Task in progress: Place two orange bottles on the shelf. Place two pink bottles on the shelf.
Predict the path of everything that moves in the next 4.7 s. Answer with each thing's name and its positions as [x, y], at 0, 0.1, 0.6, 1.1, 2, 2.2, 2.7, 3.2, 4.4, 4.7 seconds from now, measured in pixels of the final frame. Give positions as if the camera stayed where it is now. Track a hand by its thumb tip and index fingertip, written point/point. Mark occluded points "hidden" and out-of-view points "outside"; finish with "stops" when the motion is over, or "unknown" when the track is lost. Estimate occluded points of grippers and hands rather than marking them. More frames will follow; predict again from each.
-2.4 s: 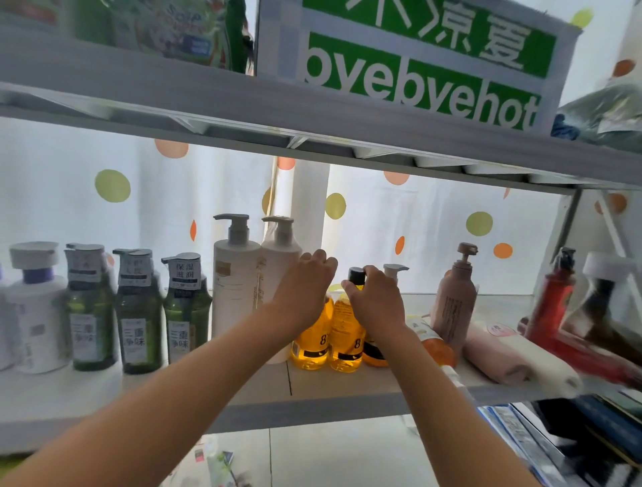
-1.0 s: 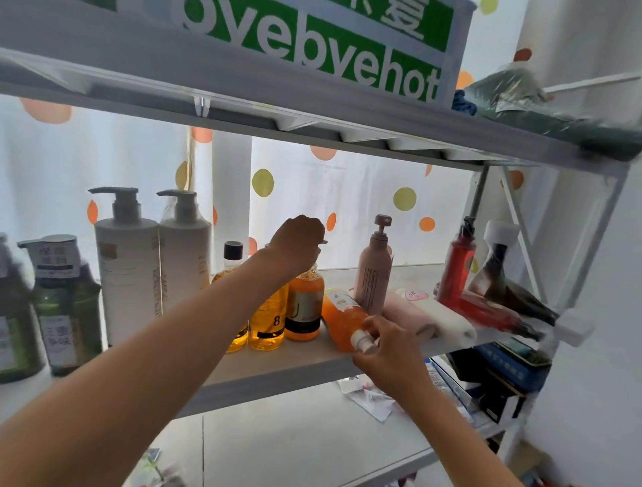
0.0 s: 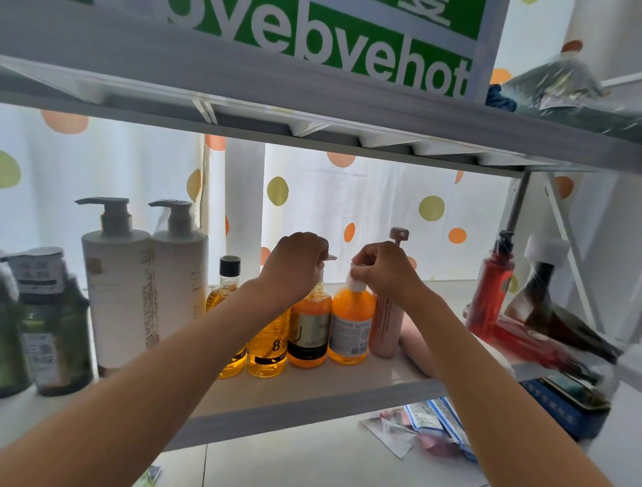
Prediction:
pink pump bottle: [388, 313] [388, 313] [388, 313] [388, 313] [417, 305] [416, 304] [414, 304] [411, 306] [425, 311] [425, 311]
pink pump bottle: [416, 347] [416, 347] [416, 347] [416, 347] [414, 322] [414, 321] [429, 294] [439, 302] [454, 310] [448, 310]
white pump bottle with pink sticker: [497, 357] [497, 357] [497, 357] [497, 357] [497, 357] [497, 357] [497, 357] [497, 357] [497, 357] [483, 352]
left hand: [320, 255]/[319, 256] [320, 255]/[319, 256] [329, 264]/[325, 257] [391, 267]/[396, 242] [415, 229]/[402, 235] [416, 230]/[401, 234] [411, 234]/[400, 231] [413, 278]/[408, 232] [470, 250]/[461, 222] [444, 243]/[447, 243]
right hand: [351, 270]/[352, 269] [350, 270]/[349, 268] [357, 271]/[356, 259] [431, 319]/[436, 304] [404, 334]/[408, 316] [403, 335]/[411, 314] [408, 314]/[439, 286] [411, 315]/[447, 290] [452, 328]/[463, 303] [455, 347]/[475, 349]

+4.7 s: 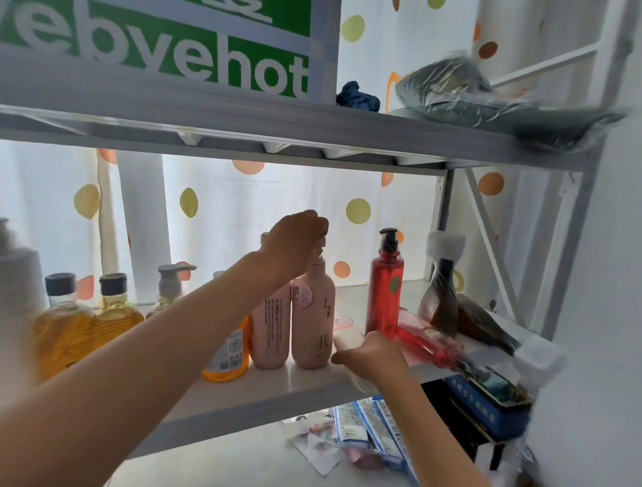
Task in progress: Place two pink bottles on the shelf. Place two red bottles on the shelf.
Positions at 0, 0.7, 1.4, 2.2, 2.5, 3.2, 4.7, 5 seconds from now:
white pump bottle with pink sticker: [356, 357] [359, 310] [356, 308] [350, 305] [357, 304] stops
red pump bottle with red sticker: [428, 340] [428, 340] [428, 340] [428, 340] [428, 340] [426, 340] [421, 291] [423, 292]
left hand: [311, 245]/[314, 245] [312, 242]/[317, 244] [311, 242]/[315, 244] [296, 287]/[304, 259] [303, 281]/[314, 256] [397, 254]/[400, 225] [382, 235]/[389, 227] [388, 235]/[391, 222]
right hand: [332, 354]/[357, 355] [338, 338]/[368, 309] [335, 328]/[370, 306] [337, 332]/[376, 308] [345, 348]/[369, 317] [442, 374]/[443, 344] [416, 233]/[415, 233] [416, 233]/[414, 235]

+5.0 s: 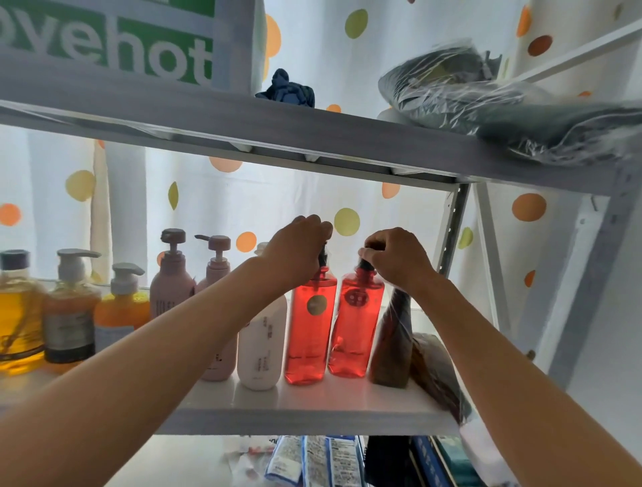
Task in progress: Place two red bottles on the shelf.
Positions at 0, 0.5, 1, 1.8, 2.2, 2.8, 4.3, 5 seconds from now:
brown bottle with white foam cap: [438, 374] [438, 374] [438, 374] [443, 378] [439, 372] [439, 343] [440, 349] [440, 349]
left hand: [312, 248]/[324, 234] [332, 261]/[338, 238] [417, 284]/[425, 264] [413, 284]/[423, 267] [413, 284]/[423, 264] [413, 277]/[425, 264] [348, 260]/[339, 222] [322, 292]/[312, 237]
right hand: [361, 251]/[362, 253] [398, 264]/[402, 245] [443, 353]/[448, 343] [451, 424]/[495, 401] [455, 442]/[502, 400] [444, 308]/[482, 281] [372, 247]/[381, 225] [351, 290]/[357, 282]

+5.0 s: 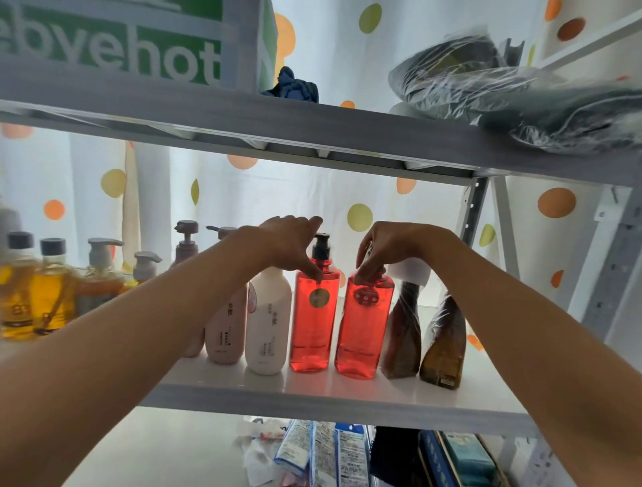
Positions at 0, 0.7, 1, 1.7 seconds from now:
white pump bottle with pink sticker: [268, 320] [258, 320] [258, 318] [256, 315]
left hand: [323, 282]/[317, 230] [271, 297]/[294, 235] [280, 296]/[286, 244] [281, 292]/[296, 241]
right hand: [352, 281]/[359, 274] [351, 276]/[360, 248] [376, 221]/[390, 259] [396, 222]/[404, 249]

